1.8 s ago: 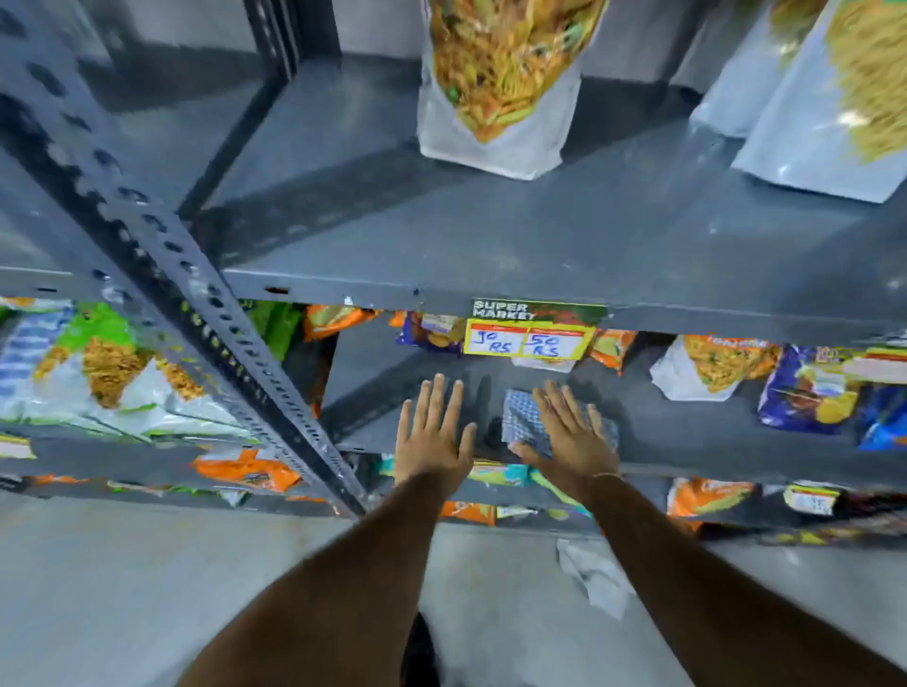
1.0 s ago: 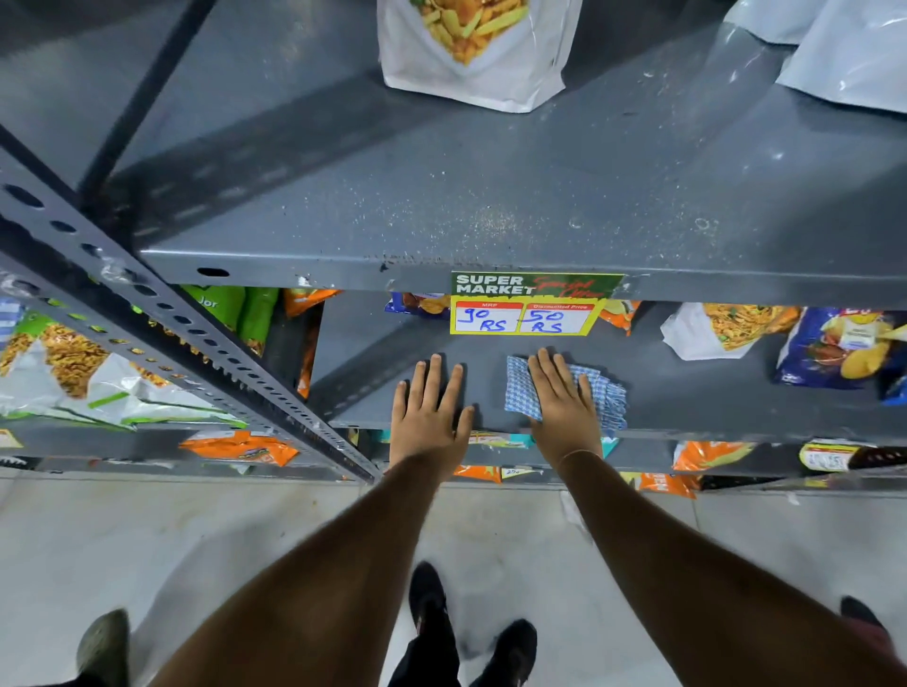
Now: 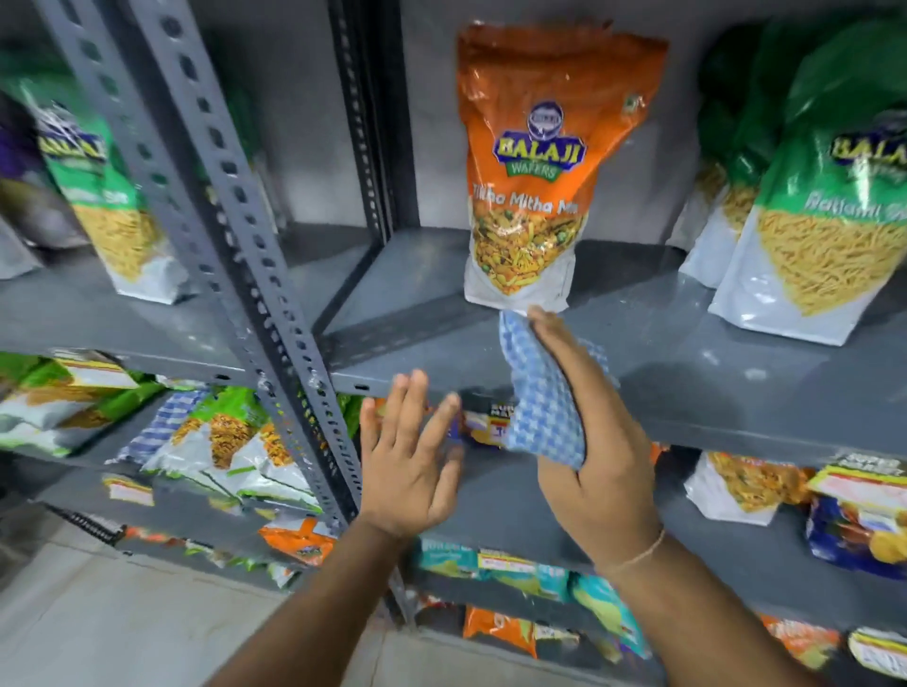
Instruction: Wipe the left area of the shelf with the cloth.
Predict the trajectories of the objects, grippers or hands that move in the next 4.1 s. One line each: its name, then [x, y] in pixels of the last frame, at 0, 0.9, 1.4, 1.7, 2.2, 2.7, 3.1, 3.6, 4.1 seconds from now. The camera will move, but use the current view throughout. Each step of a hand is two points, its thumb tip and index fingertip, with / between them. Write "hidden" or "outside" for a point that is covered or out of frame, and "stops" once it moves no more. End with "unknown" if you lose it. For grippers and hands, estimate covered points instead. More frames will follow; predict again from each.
blue checkered cloth: [546, 397] [392, 205] [391, 227] [433, 252] [420, 237] [422, 235] [420, 257] [367, 254] [355, 270]
left hand: [453, 439]/[445, 383] [368, 324]/[349, 256] [367, 326]/[333, 260] [365, 321]/[314, 256] [361, 324]/[322, 255] stops
right hand: [545, 397]/[546, 333] [415, 224]/[411, 210] [390, 233]/[403, 236] [368, 259]/[375, 251] [369, 245]/[386, 238] [371, 247]/[382, 238] [356, 276]/[358, 256] [349, 264]/[369, 246] [345, 281]/[359, 255]

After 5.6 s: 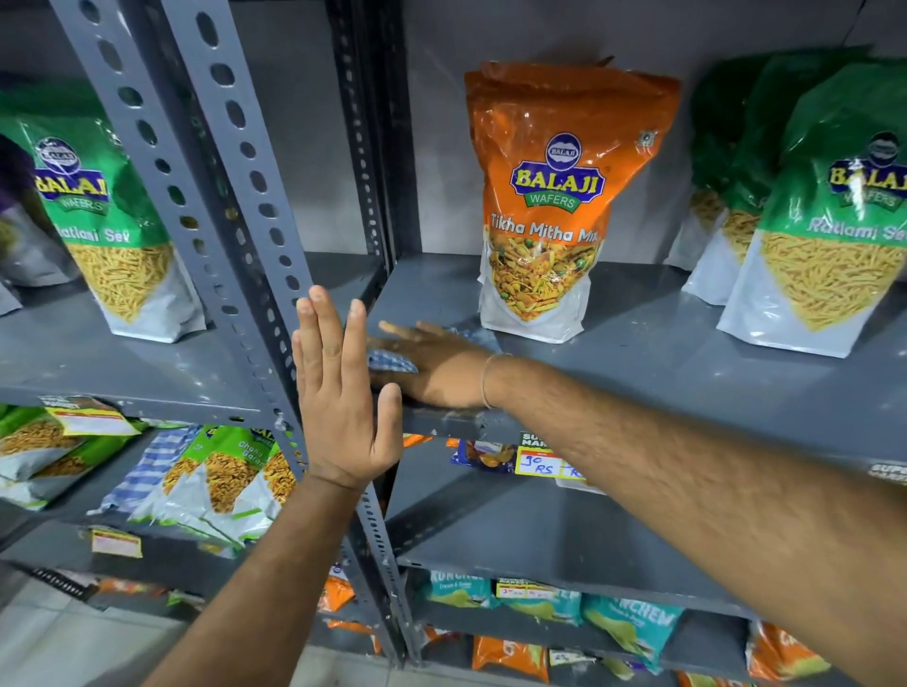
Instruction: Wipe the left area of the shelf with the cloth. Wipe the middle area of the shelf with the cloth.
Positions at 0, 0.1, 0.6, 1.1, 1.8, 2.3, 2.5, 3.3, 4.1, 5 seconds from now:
blue checkered cloth: [404, 356] [413, 376] [430, 320] [491, 388] [692, 249] [606, 259] [608, 257] [606, 265] [617, 277] [612, 275]
left hand: [387, 368]/[346, 302] [386, 370]/[342, 303] [381, 369]/[339, 303] [381, 370]/[332, 306] [490, 364]/[465, 307] [484, 374]/[459, 330] [482, 375]/[463, 337] [479, 373]/[460, 338] stops
right hand: [365, 375]/[355, 340] [383, 404]/[363, 365] [436, 345]/[413, 299] [433, 445]/[403, 394] [701, 262]/[680, 233] [605, 266]/[602, 262] [590, 265]/[588, 267] [587, 266]/[591, 256] [598, 285]/[611, 308] [592, 281]/[599, 297]

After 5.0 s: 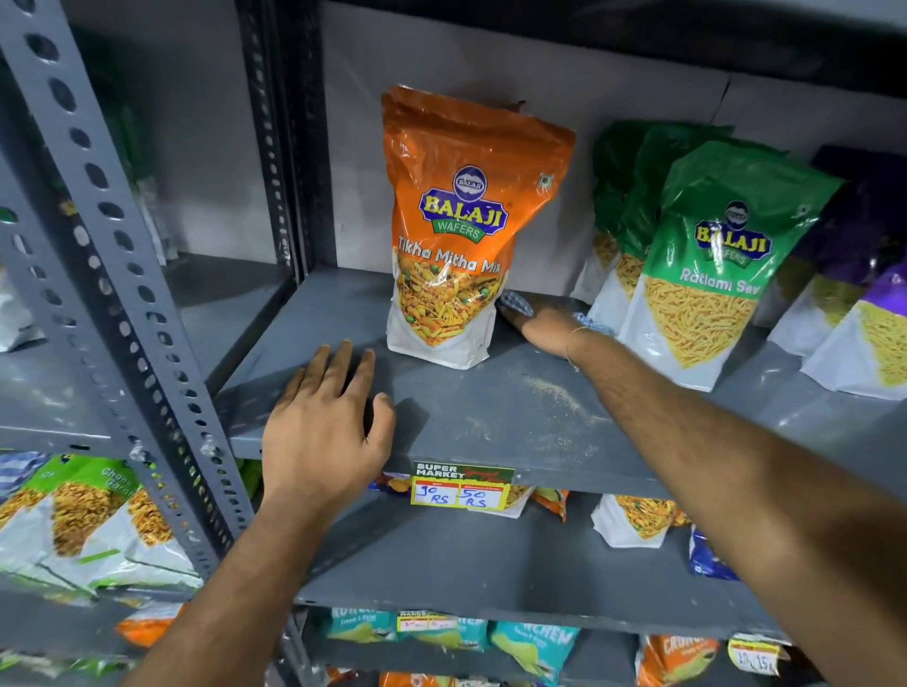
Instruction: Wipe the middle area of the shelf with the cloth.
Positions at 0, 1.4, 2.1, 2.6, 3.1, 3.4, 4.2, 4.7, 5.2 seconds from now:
blue checkered cloth: [520, 305] [545, 375] [539, 438] [618, 416] [505, 370] [538, 414] [444, 381] [529, 446] [509, 442]
left hand: [375, 395]/[360, 362] [376, 394]/[364, 354] [375, 394]/[360, 348] [350, 401]/[341, 358] [341, 405]/[337, 372] stops
right hand: [500, 310]/[508, 325] [537, 377]/[534, 352] [524, 437]/[510, 430] [532, 401]/[538, 370] [494, 383]/[490, 351] [452, 403]/[449, 356] [442, 398]/[423, 365] [533, 440]/[502, 421] [492, 469]/[460, 430]

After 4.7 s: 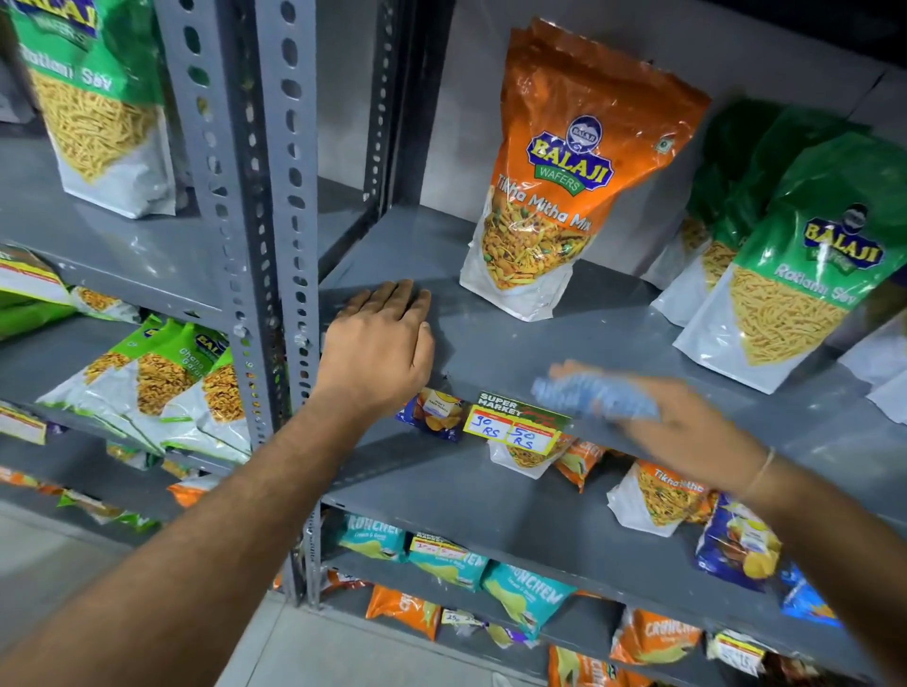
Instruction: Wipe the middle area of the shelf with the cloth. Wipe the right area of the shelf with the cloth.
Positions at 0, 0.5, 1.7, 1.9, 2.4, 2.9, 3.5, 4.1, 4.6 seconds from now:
blue checkered cloth: [595, 397] [574, 391] [850, 296] [791, 311] [849, 362] [800, 343] [835, 396] [858, 433] [839, 430]
left hand: [419, 324]/[414, 298] [419, 320]/[417, 294] [693, 395]/[669, 352] [691, 389]/[670, 351] [686, 389]/[669, 356] [682, 389]/[659, 356] [673, 388]/[654, 352] stops
right hand: [600, 392]/[574, 369] [553, 411]/[528, 371] [844, 315]/[840, 301] [788, 321]/[773, 313] [784, 361]/[774, 359] [784, 346]/[769, 348] [834, 394]/[821, 373] [852, 430]/[842, 406] [826, 429]/[811, 397]

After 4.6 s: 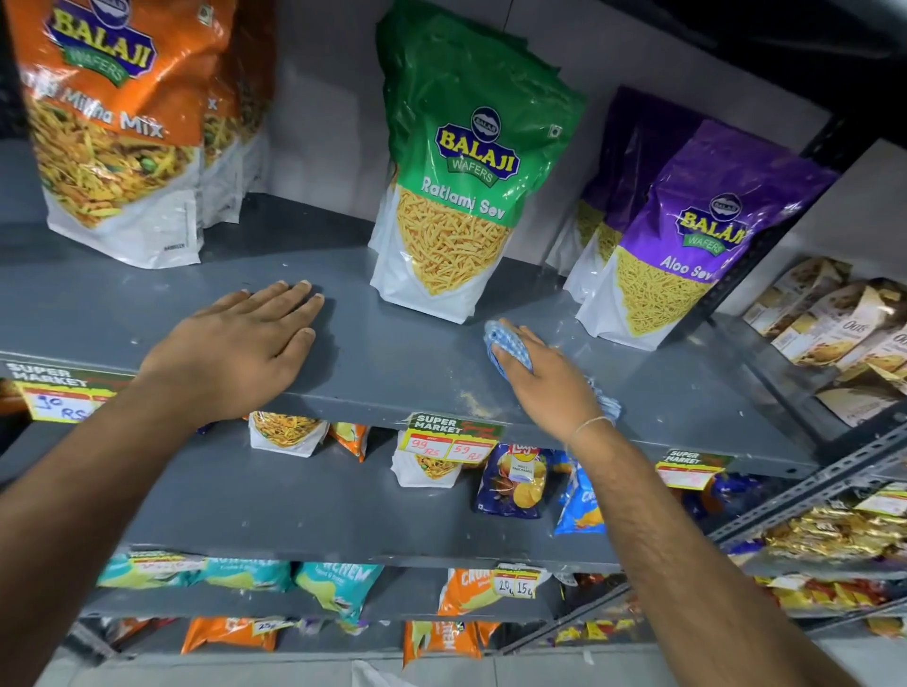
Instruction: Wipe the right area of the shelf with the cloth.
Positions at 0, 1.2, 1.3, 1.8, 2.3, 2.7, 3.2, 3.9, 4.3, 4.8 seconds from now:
blue checkered cloth: [510, 348] [410, 341] [441, 349] [645, 400] [772, 314] [682, 294] [728, 321] [729, 322] [727, 371] [723, 354]
left hand: [303, 329]/[318, 288] [302, 325]/[318, 283] [306, 322]/[318, 281] [516, 378]/[517, 335] [608, 386]/[586, 342] [605, 385]/[584, 347] [597, 387]/[577, 352] [593, 387]/[573, 354] [590, 389]/[568, 356] [597, 387]/[571, 354]
right hand: [493, 349]/[492, 320] [415, 321]/[395, 334] [460, 297]/[431, 314] [723, 342]/[648, 336] [779, 290]/[766, 290] [673, 299]/[665, 299] [670, 303]/[661, 315] [672, 299]/[662, 306] [711, 371]/[693, 356] [710, 355]/[697, 350]

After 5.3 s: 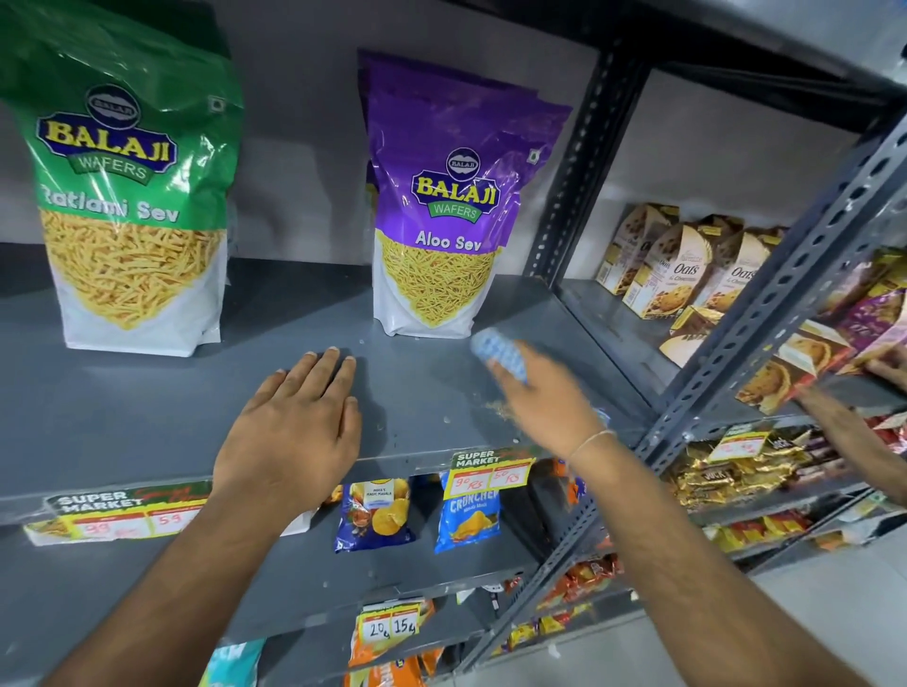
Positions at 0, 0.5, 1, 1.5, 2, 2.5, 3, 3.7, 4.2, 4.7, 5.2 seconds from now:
blue checkered cloth: [500, 353] [601, 379] [499, 365] [546, 398] [518, 367] [455, 461] [477, 432] [464, 427] [250, 650] [79, 633] [94, 608]
left hand: [352, 402]/[348, 357] [347, 404]/[342, 364] [348, 407]/[342, 361] [348, 404]/[345, 358] [348, 402]/[345, 355] [345, 402]/[343, 357] [347, 403]/[343, 359] [349, 395]/[349, 353] [82, 678]/[118, 593] outside outside
right hand: [496, 364]/[490, 339] [511, 360]/[512, 336] [493, 370]/[483, 343] [465, 405]/[460, 360] [521, 382]/[513, 356] [481, 475]/[455, 425] [435, 469]/[405, 398] [474, 459]/[455, 391] [250, 660]/[212, 636] [70, 615]/[80, 615] outside/[53, 595]

